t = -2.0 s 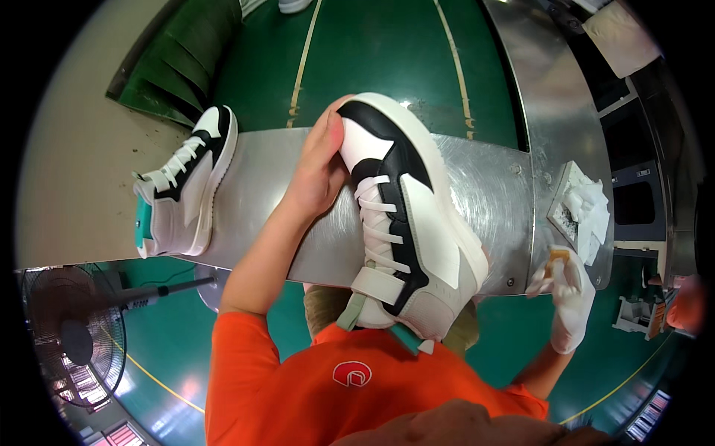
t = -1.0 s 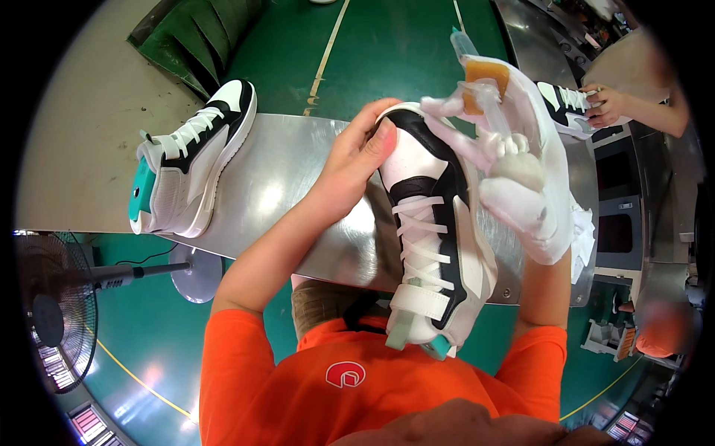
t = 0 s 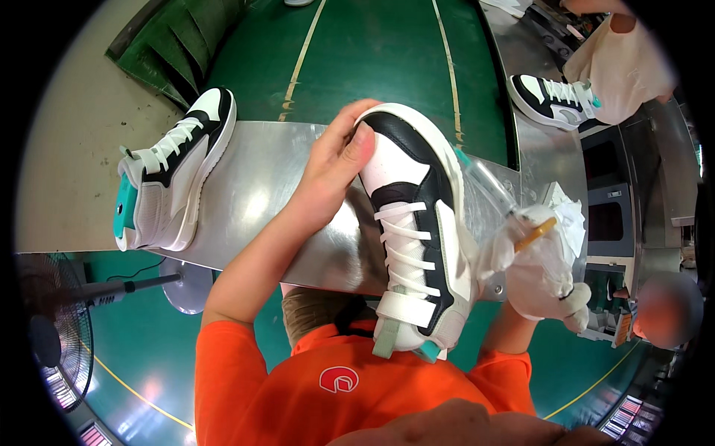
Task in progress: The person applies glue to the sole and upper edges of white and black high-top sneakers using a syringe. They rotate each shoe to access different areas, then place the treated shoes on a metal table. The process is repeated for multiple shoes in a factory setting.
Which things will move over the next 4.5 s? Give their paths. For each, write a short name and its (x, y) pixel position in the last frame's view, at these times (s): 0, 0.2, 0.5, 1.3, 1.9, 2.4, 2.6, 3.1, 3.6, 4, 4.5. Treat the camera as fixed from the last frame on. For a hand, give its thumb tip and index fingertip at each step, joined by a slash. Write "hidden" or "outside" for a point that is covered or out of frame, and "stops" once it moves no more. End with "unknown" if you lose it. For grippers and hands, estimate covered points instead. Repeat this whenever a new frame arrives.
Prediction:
white and black high-top sneaker: (419, 229) (419, 229) (417, 227) (418, 230) (405, 234) (390, 234) (390, 235) (394, 237) (396, 238) (393, 225) (394, 235)
glue syringe with teal tip: (500, 201) (481, 184) (481, 183) (485, 198) (484, 225) (477, 242) (479, 245) (497, 258) (527, 237) (477, 203) (570, 262)
left hand: (366, 125)/(381, 105) (370, 126)/(385, 107) (375, 128)/(387, 109) (359, 119)/(377, 104) (346, 111)/(367, 106) (332, 110)/(360, 107) (332, 110)/(361, 108) (328, 109)/(353, 104) (322, 108)/(357, 102) (346, 113)/(370, 103) (328, 114)/(357, 103)
right hand: (555, 271)/(510, 211) (524, 238)/(491, 197) (517, 233)/(483, 189) (564, 326)/(497, 210) (529, 256)/(486, 233) (518, 276)/(479, 246) (517, 285)/(481, 245) (542, 318)/(527, 252) (526, 333)/(536, 245) (448, 315)/(470, 222) (537, 313)/(562, 264)

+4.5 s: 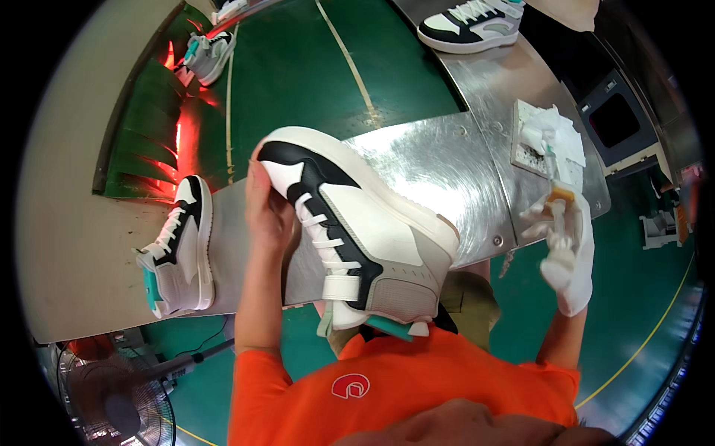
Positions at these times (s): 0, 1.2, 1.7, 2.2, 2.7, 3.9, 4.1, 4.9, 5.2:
white and black high-top sneaker: (360, 232) (357, 236) (353, 239) (340, 241) (312, 255) (361, 270) (381, 271) (354, 263) (325, 256)
glue syringe with teal tip: (555, 176) (467, 250) (478, 248) (487, 232) (490, 235) (466, 260) (462, 260) (513, 247) (502, 199)
left hand: (250, 163)/(276, 140) (245, 165)/(271, 143) (248, 162)/(272, 150) (251, 163)/(281, 163) (234, 202)/(256, 207) (335, 364)/(334, 341) (377, 370)/(372, 338) (287, 320)/(280, 287) (218, 210)/(241, 195)
right hand: (537, 252)/(552, 183) (566, 301)/(505, 257) (554, 282)/(503, 248) (542, 265)/(500, 240) (531, 270)/(500, 246) (490, 319)/(461, 271) (483, 328)/(453, 268) (533, 350)/(513, 254) (487, 293)/(507, 204)

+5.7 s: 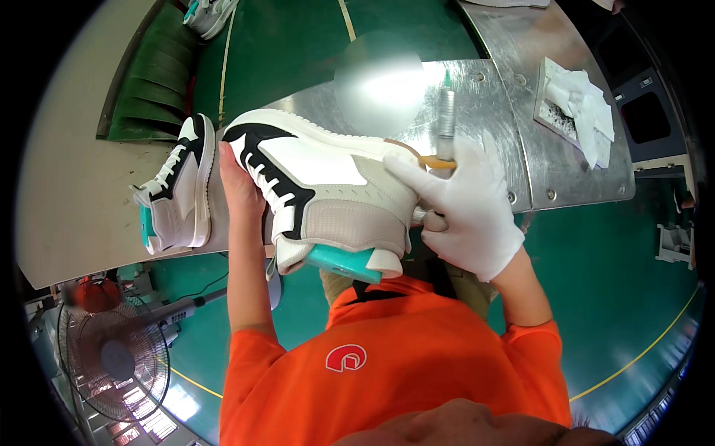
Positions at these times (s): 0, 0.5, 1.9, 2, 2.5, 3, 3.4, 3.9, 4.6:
white and black high-top sneaker: (324, 192) (330, 165) (299, 0) stops
white and black high-top sneaker: (505, 3) (505, 3) outside outside (442, 25) (339, 121) (300, 159) (315, 150) (312, 153)
glue syringe with teal tip: (446, 132) (535, 162) (543, 131) (543, 140) (549, 124) (539, 139) (571, 133) stops
left hand: (219, 141)/(247, 128) (230, 120)/(259, 111) outside outside (438, 75)/(404, 37) (424, 218)/(371, 141) (359, 70)/(335, 18) (347, 151)/(321, 69) (343, 154)/(313, 76)
right hand: (439, 212)/(401, 157) (485, 224)/(491, 173) (479, 154)/(532, 125) (485, 170)/(539, 142) (499, 158)/(540, 126) (499, 171)/(530, 130) (536, 168)/(568, 124) (545, 164)/(564, 131) (542, 174)/(562, 139)

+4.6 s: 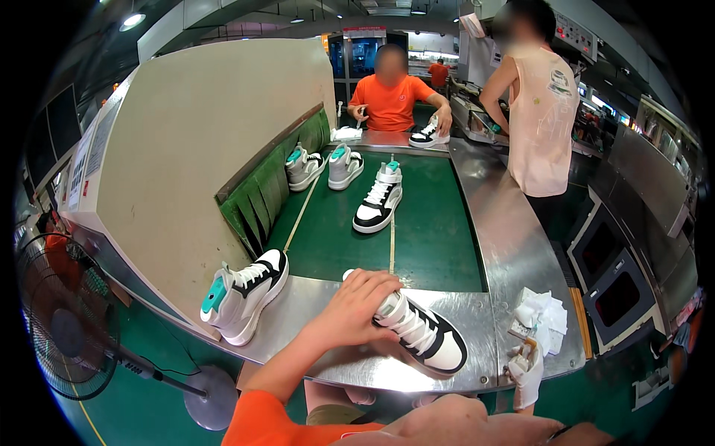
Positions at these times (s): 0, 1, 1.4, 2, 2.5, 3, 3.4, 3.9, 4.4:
white and black high-top sneaker: (411, 326) (383, 347) (369, 345) (366, 346) (369, 344) (373, 346) (375, 348) (377, 351) (383, 350)
glue syringe with teal tip: (532, 338) (489, 342) (401, 321) (402, 326) (396, 321) (400, 316) (414, 317) (427, 319) (445, 325)
left hand: (394, 334)/(401, 285) (355, 370)/(361, 360) (362, 371)/(362, 361) (362, 370)/(364, 365) (360, 371)/(364, 365) (358, 374)/(362, 364) (357, 373)/(362, 363) (355, 371)/(360, 362) (353, 366)/(356, 358)
right hand: (508, 364)/(526, 340) (531, 356)/(499, 347) (485, 317)/(418, 327) (475, 332)/(418, 326) (459, 311)/(415, 327) (451, 293)/(419, 324) (463, 301)/(432, 324) (480, 305)/(443, 324) (505, 315)/(462, 326)

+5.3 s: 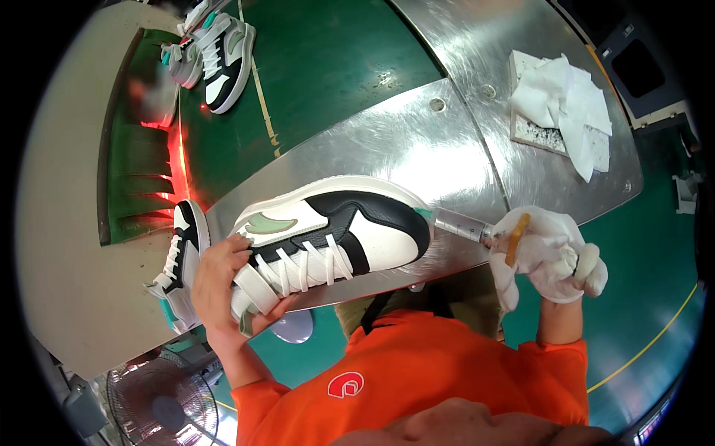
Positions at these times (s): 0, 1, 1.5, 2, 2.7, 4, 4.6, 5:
white and black high-top sneaker: (324, 240) (344, 233) (335, 251) (339, 250) (301, 237) (316, 233) (321, 230) (326, 230)
glue syringe with teal tip: (474, 230) (463, 198) (438, 226) (430, 260) (250, 226) (311, 219) (280, 232) (311, 243)
left hand: (290, 286)/(244, 254) (320, 315)/(263, 261) (303, 318)/(279, 228) (421, 180)/(378, 158) (192, 188)/(210, 159) (203, 182)/(234, 164) stops
right hand: (587, 289)/(491, 237) (513, 263)/(467, 218) (452, 332)/(441, 243) (437, 356)/(427, 271) (323, 308)/(291, 219) (352, 262)/(339, 220) (410, 340)/(299, 216) (477, 367)/(334, 224)

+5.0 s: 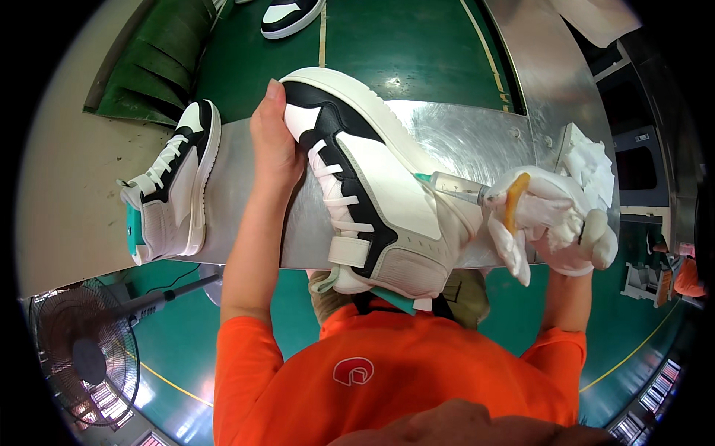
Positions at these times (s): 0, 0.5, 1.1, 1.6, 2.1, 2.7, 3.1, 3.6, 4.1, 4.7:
white and black high-top sneaker: (378, 192) (374, 193) (364, 195) (340, 175) (303, 191) (363, 216) (370, 218) (373, 203) (386, 176) (384, 100)
glue syringe with teal tip: (469, 192) (490, 211) (517, 219) (508, 212) (500, 210) (497, 225) (490, 247) (555, 142) (512, 61) (600, 137)
left hand: (262, 84)/(304, 80) (268, 82)/(303, 84) (271, 76)/(295, 84) (280, 74)/(293, 104) (231, 215)/(238, 211) (378, 337)/(372, 300) (386, 335)/(388, 293) (336, 303)/(383, 293) (343, 274)/(378, 273) (319, 145)/(357, 159)
right hand: (603, 295)/(507, 185) (605, 295)/(527, 204) (585, 280)/(530, 222) (532, 238)/(509, 223) (543, 298)/(495, 231) (511, 266)/(495, 237) (522, 293)/(482, 257) (482, 187)/(534, 140) (474, 111)/(491, 89) (526, 149)/(579, 126)

